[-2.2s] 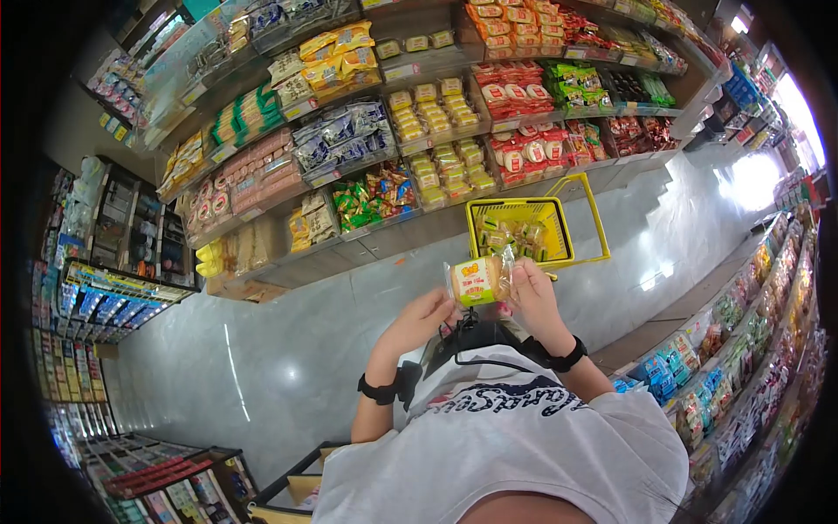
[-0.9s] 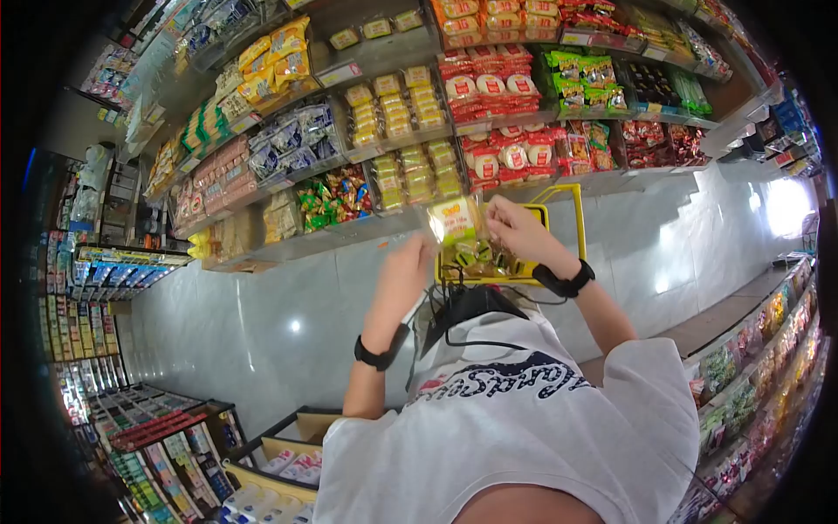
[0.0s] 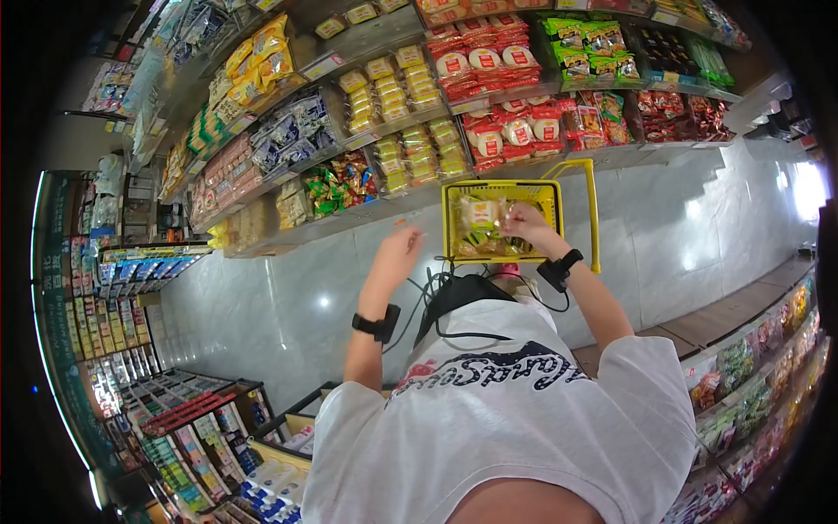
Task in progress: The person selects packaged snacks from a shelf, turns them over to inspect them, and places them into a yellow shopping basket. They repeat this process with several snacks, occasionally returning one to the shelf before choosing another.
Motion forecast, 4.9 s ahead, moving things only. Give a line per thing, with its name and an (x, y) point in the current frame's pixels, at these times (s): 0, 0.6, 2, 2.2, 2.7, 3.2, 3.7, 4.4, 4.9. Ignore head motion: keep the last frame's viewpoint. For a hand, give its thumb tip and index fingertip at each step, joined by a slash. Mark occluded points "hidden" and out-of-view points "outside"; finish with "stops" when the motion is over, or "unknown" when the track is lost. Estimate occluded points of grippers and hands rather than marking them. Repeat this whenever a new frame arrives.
clear-wrapped cake with green label: (482, 216) (513, 241) hidden hidden hidden hidden hidden hidden hidden
left hand: (421, 239)/(419, 234) (353, 277)/(354, 271) (257, 57)/(269, 49) (273, 21)/(284, 12) outside outside (366, 0)/(375, 4) (367, 2)/(376, 7) (371, 4)/(380, 9)
right hand: (505, 220)/(509, 221) (539, 260)/(535, 253) (416, 69)/(418, 70) (360, 44)/(366, 45) outside (375, 3)/outside (405, 8)/outside (379, 11)/outside (379, 9)/(396, 2)

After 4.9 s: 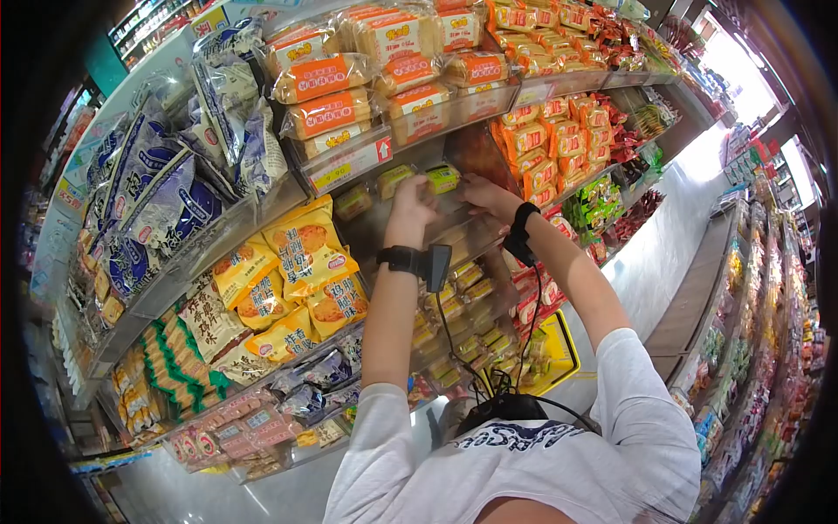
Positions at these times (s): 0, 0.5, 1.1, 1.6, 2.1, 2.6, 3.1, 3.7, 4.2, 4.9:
clear-wrapped cake with green label: (443, 179) (451, 170) (559, 205) (652, 311) (692, 340) (695, 362) (667, 440) (608, 519) outside outside
left hand: (424, 176)/(424, 180) (432, 163)/(430, 168) (538, 183)/(541, 176) (652, 290)/(656, 282) (688, 337)/(690, 327) (694, 355)/(688, 353) (680, 466)/(669, 442) outside outside outside
right hand: (459, 196)/(461, 179) (487, 209)/(481, 173) (591, 252)/(599, 223) (663, 331)/(674, 328) (703, 337)/(708, 335) (708, 360)/(706, 358) (680, 416)/(677, 411) (629, 497)/(624, 496) (609, 513)/(604, 514) (610, 507)/(605, 509)

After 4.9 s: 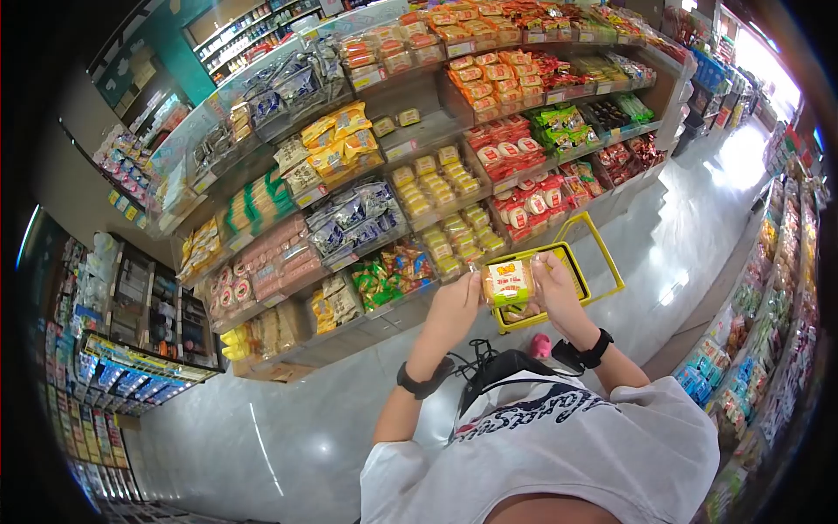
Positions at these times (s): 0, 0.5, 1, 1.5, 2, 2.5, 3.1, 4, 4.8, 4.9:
clear-wrapped cake with green label: (508, 280) (531, 255) (543, 225) (548, 217) (560, 218) (582, 245) (565, 270) hidden hidden hidden
left hand: (477, 276)/(477, 286) (506, 244)/(502, 252) (522, 218)/(516, 225) (531, 207)/(527, 211) (549, 225)/(543, 217) (523, 236)/(523, 236) (498, 243)/(495, 244) (387, 250)/(391, 250) (275, 215)/(280, 212) (273, 194)/(278, 192)
right hand: (538, 262)/(532, 266) (563, 241)/(561, 242) (561, 217)/(560, 215) (563, 210)/(553, 215) (575, 212)/(565, 218) (588, 237)/(587, 243) (581, 261)/(579, 266) (560, 232)/(559, 232) (477, 135)/(471, 137) (464, 112)/(458, 115)

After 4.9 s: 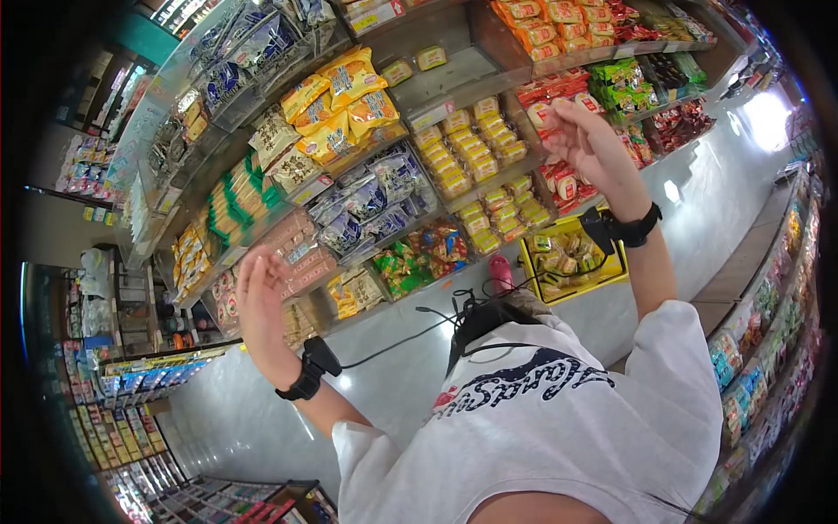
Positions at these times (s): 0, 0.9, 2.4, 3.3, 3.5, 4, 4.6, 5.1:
clear-wrapped cake with green label: (431, 58) (431, 58) (423, 62) (426, 77) (381, 222) (432, 341) (574, 341) (599, 398)
left hand: (259, 262)/(266, 248) (417, 29)/(414, 35) (422, 48)/(429, 50) (415, 173)/(401, 154) (377, 258)/(333, 227) (405, 360)/(391, 339) (560, 361)/(546, 346) (593, 424)/(584, 412)
right hand: (567, 108)/(556, 110) (448, 10)/(443, 15) (430, 48)/(429, 46) (453, 68)/(454, 68) (418, 193)/(417, 189) (475, 337)/(474, 334) (617, 337)/(615, 325) (635, 395)/(636, 386)

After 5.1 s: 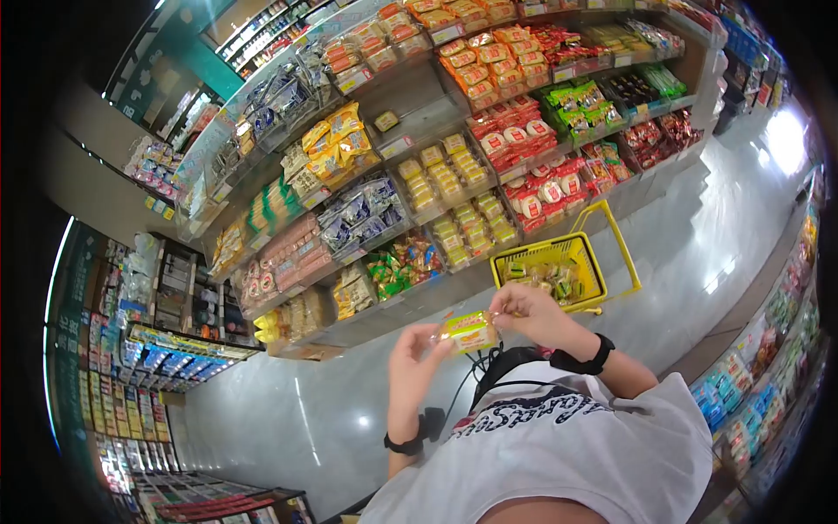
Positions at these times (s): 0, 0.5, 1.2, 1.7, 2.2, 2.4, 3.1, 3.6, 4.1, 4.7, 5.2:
clear-wrapped cake with green label: (469, 331) (474, 429) (422, 447) (422, 436) (433, 441) (425, 438) (414, 432) (428, 437) (523, 364) (623, 230) (599, 257)
left hand: (449, 345)/(439, 330) (446, 422)/(446, 399) (392, 413)/(387, 402) (393, 424)/(390, 419) (407, 436)/(403, 432) (397, 428)/(394, 423) (380, 415)/(387, 414) (392, 421)/(399, 419) (476, 362)/(482, 364) (517, 278)/(523, 285) (496, 302)/(501, 303)
right hand: (497, 324)/(495, 313) (505, 404)/(509, 390) (475, 425)/(470, 421) (471, 415)/(472, 400) (472, 412)/(466, 404) (470, 409)/(464, 403) (446, 397)/(447, 394) (461, 409)/(461, 404) (536, 336)/(541, 327) (629, 227)/(630, 228) (601, 258)/(603, 257)

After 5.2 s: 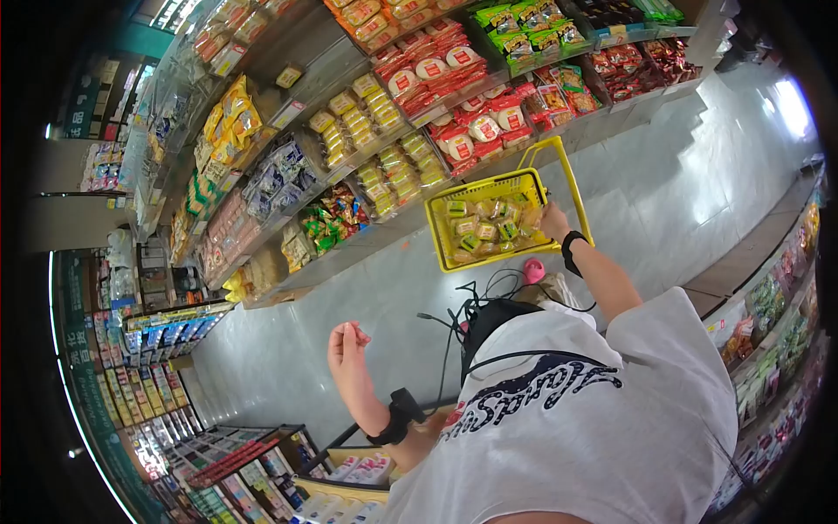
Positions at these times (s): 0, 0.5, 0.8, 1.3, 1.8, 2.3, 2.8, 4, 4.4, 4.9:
left hand: (347, 327)/(354, 326) (352, 313)/(361, 313) (345, 294)/(359, 293) (169, 378)/(278, 317) (137, 476)/(150, 502) (133, 450)/(139, 486) (133, 450)/(134, 480) (129, 455)/(161, 491) (129, 430)/(160, 475) (165, 292)/(196, 280)
right hand: (540, 215)/(544, 212) (591, 242)/(594, 242) (623, 265)/(620, 273) (611, 274)/(610, 276) (556, 302)/(559, 303) (552, 350)/(551, 350) (551, 267)/(548, 262) (417, 295)/(416, 296) (422, 291)/(418, 291) (456, 205)/(453, 206)

